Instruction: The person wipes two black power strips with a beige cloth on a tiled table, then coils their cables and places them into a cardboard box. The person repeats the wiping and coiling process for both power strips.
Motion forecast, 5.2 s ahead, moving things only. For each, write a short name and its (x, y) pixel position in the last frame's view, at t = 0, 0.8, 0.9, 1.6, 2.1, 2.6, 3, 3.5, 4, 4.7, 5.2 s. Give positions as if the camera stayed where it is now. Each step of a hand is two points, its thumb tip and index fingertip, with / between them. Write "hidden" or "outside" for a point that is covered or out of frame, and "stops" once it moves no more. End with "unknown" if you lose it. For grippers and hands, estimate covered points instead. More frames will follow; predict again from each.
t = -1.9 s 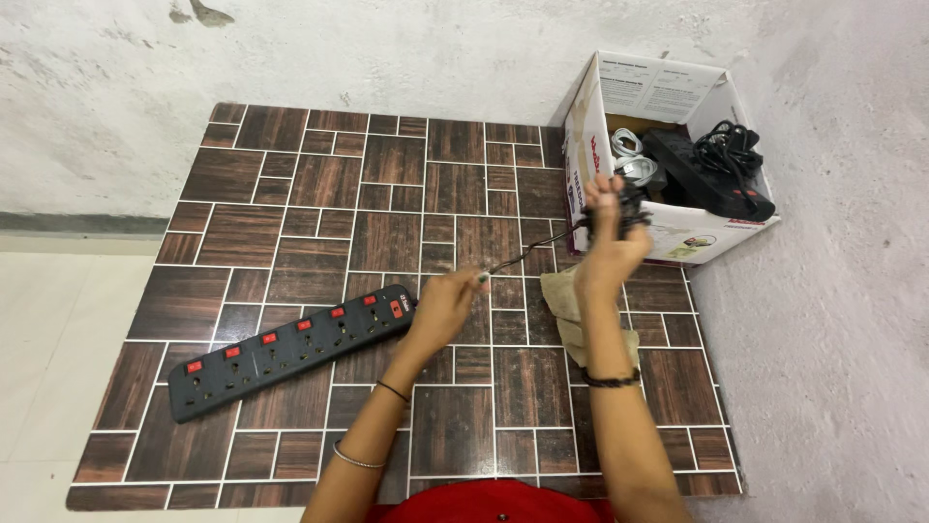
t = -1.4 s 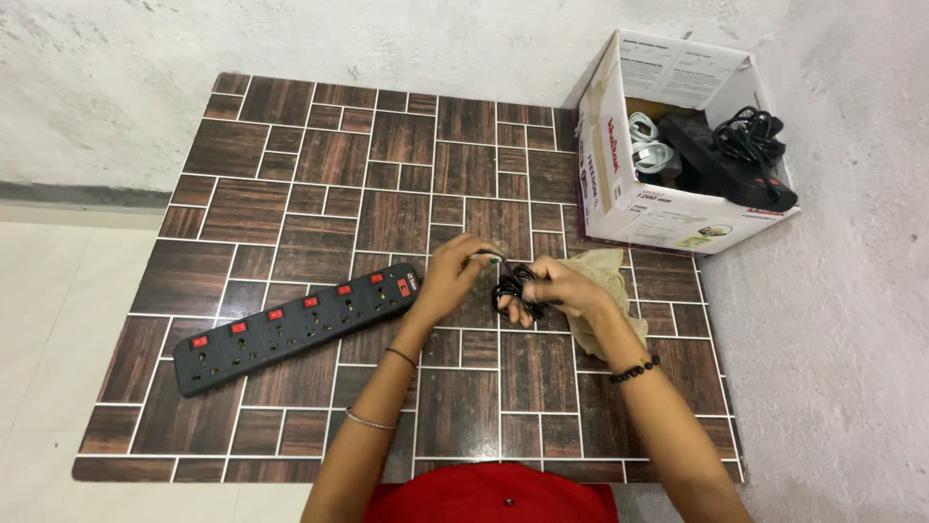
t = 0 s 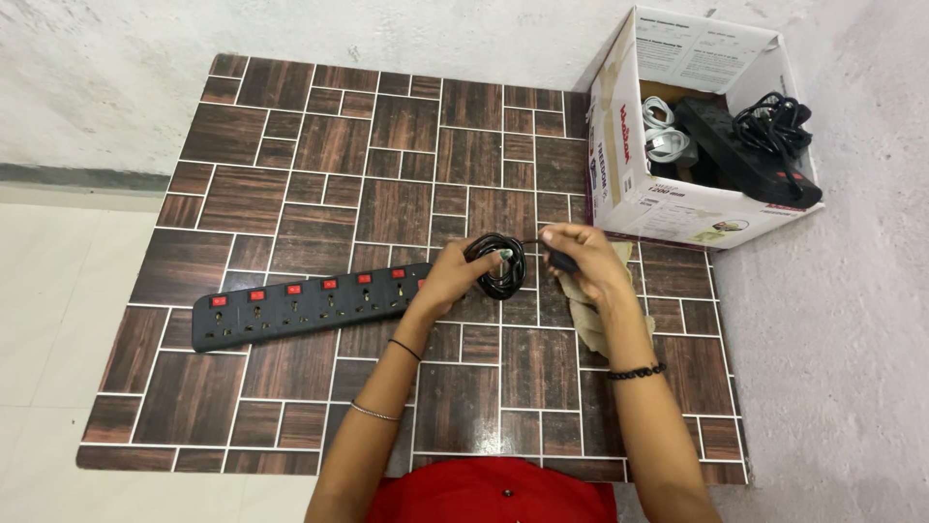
left hand: (499, 257)/(502, 253) (486, 243)/(487, 235) (487, 242)/(490, 239) (492, 254)/(495, 236) (494, 255)/(496, 236) (502, 265)/(491, 234) (503, 258)/(498, 235) (498, 261)/(493, 244) (500, 250)/(494, 237) (507, 262)/(501, 230) (490, 235)/(500, 233)
right hand: (548, 235)/(541, 235) (500, 269)/(496, 250) (503, 268)/(499, 249) (509, 264)/(507, 231) (505, 276)/(503, 244) (503, 275)/(504, 240) (503, 270)/(509, 237) (510, 257)/(518, 226) (506, 266)/(514, 230) (521, 254)/(530, 224) (527, 268)/(516, 238)

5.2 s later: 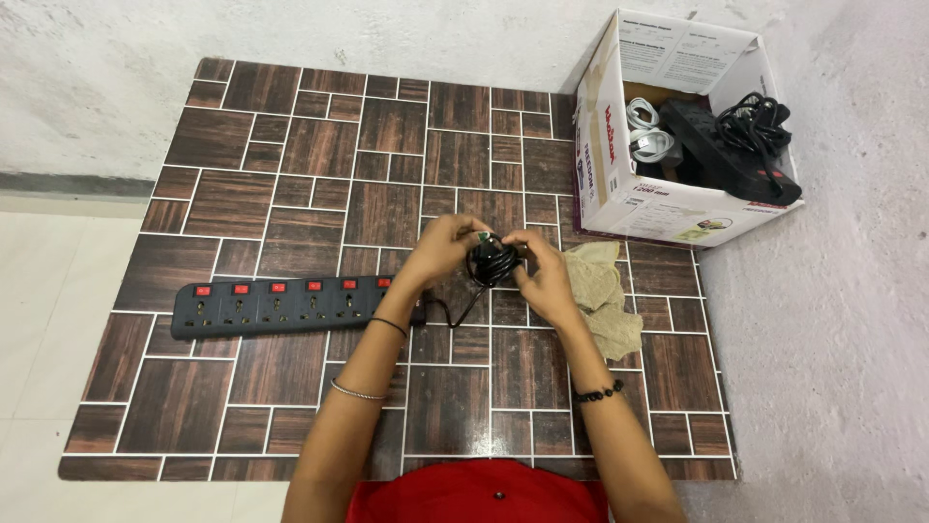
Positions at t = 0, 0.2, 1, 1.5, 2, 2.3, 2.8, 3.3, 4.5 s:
left hand: (480, 236)/(489, 234) (480, 233)/(491, 226) (479, 239)/(497, 245) (489, 235)/(490, 239) (471, 213)/(476, 212) (461, 200)/(476, 194) (496, 228)/(497, 196) (494, 249)/(492, 229) (497, 262)/(497, 226)
right hand: (516, 269)/(505, 239) (521, 269)/(500, 245) (519, 261)/(518, 239) (517, 267)/(511, 243) (504, 266)/(500, 246) (508, 268)/(506, 248) (492, 233)/(497, 219) (523, 206)/(529, 182) (529, 186)/(531, 157)

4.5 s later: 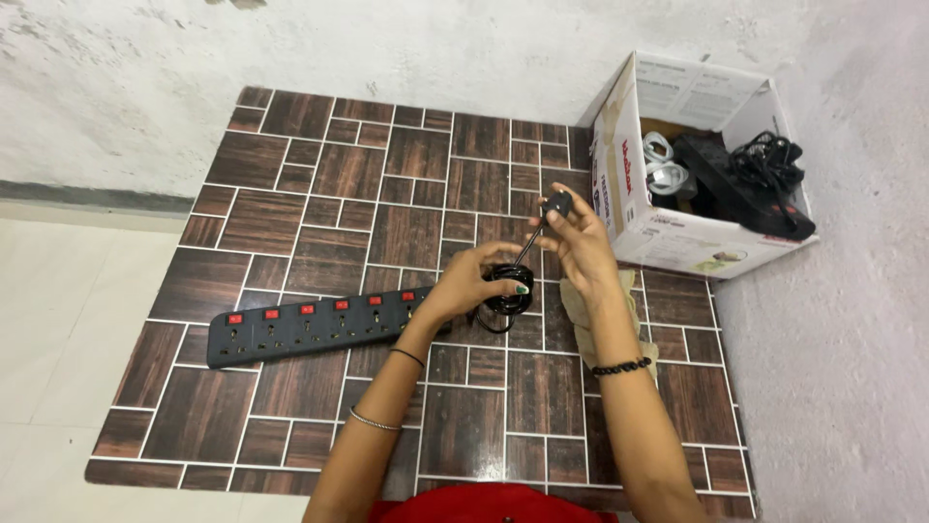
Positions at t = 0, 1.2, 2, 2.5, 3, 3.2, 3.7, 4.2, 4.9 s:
black power strip with red switches and cord: (325, 325) (414, 297) (408, 289) (417, 288) (436, 252) (440, 245) (434, 242) stops
beige cloth: (595, 323) (595, 323) (595, 304) (532, 269) (464, 212) (438, 207) (415, 206) (381, 206) (291, 233)
left hand: (517, 286)/(517, 251) (485, 263)/(455, 220) (554, 320)/(558, 294) (451, 302)/(425, 250) (402, 305)/(371, 253) (383, 298)/(344, 247) (387, 298)/(347, 246) (383, 297)/(342, 251) (371, 287)/(332, 247)
right hand: (551, 214)/(553, 188) (556, 225)/(572, 174) (564, 336)/(573, 295) (542, 262)/(530, 248) (487, 221)/(489, 202) (453, 239)/(452, 223) (477, 236)/(468, 224) (465, 225)/(455, 220) (345, 259)/(343, 246)

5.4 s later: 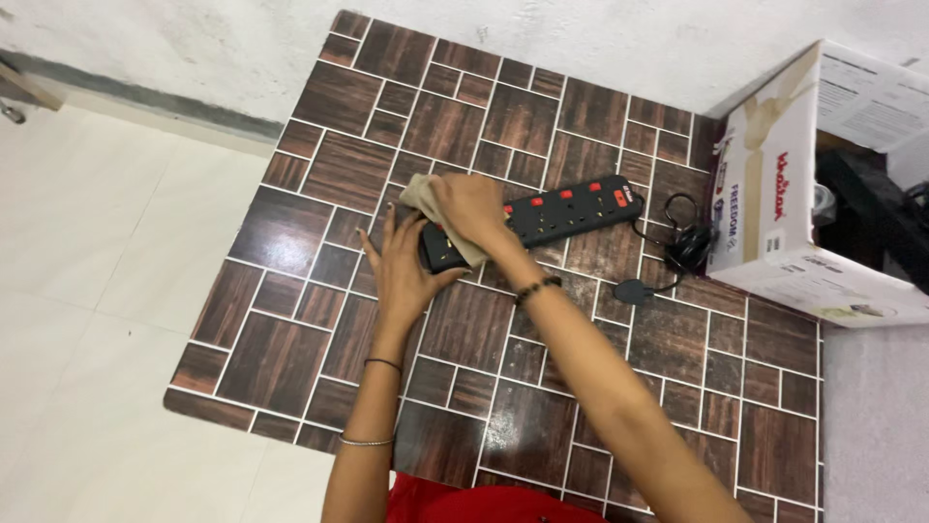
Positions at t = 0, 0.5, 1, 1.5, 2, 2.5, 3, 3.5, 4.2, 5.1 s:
beige cloth: (443, 214) (439, 215) (468, 235) (528, 229) (529, 201) (599, 207) (606, 185) (568, 207) (423, 230) (477, 283)
left hand: (464, 276)/(424, 220) (464, 276)/(423, 219) (466, 277)/(423, 221) (498, 270)/(465, 189) (524, 262)/(500, 182) (574, 248)/(547, 189) (580, 249)/(547, 192) (467, 275)/(429, 210) (438, 268)/(408, 222) (450, 269)/(414, 221)
right hand: (429, 182)/(444, 195) (421, 181)/(439, 193) (435, 234)/(444, 205) (507, 219)/(515, 186) (506, 170)/(515, 167) (572, 201)/(575, 186) (637, 124)/(627, 135) (551, 222)/(560, 186) (404, 214)/(404, 197) (472, 258)/(474, 238)

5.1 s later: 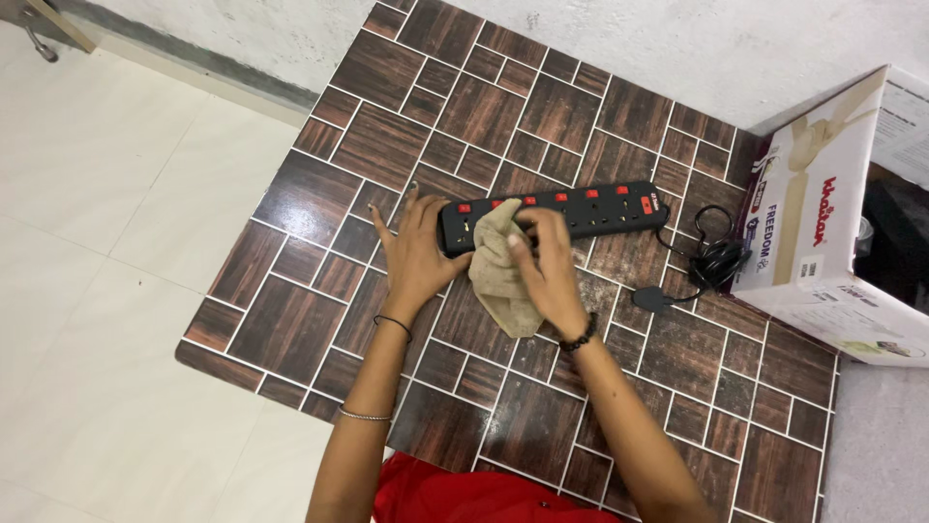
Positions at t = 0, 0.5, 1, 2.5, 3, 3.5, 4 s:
beige cloth: (504, 270) (511, 279) (527, 288) (493, 276) (479, 277) (474, 271) (495, 255)
left hand: (477, 254)/(445, 202) (483, 262)/(449, 209) (521, 260)/(520, 241) (477, 257)/(448, 198) (466, 253)/(448, 198) (460, 243)/(447, 194) (479, 258)/(457, 201)
right hand: (502, 245)/(506, 225) (500, 259)/(520, 266) (538, 257)/(528, 229) (484, 238)/(480, 222) (466, 241)/(458, 226) (464, 237)/(457, 225) (498, 219)/(491, 200)

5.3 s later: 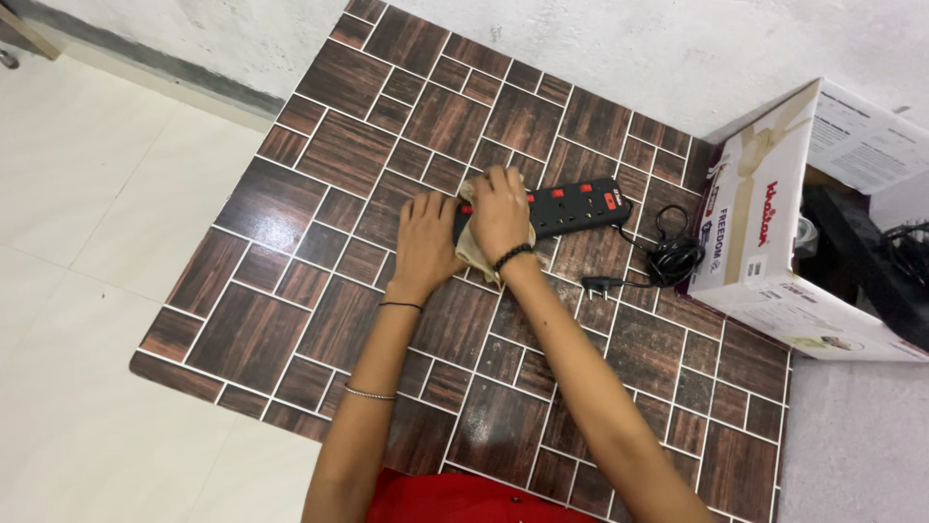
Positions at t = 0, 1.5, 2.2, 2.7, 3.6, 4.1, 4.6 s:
black power strip with red switches and cord: (523, 218) (511, 232) (514, 228) (516, 232) (502, 234) stops
beige cloth: (479, 238) (500, 265) (497, 239) (544, 263) (552, 265) (564, 273) (571, 226)
left hand: (480, 241)/(456, 199) (490, 250)/(480, 198) (493, 251)/(480, 200) (537, 252)/(519, 199) (536, 258)/(531, 200) (551, 254)/(532, 197) (564, 252)/(552, 203)
right hand: (473, 195)/(472, 184) (507, 238)/(498, 215) (498, 198)/(489, 179) (555, 239)/(549, 220) (561, 234)/(554, 208) (570, 257)/(566, 228) (577, 176)/(583, 185)

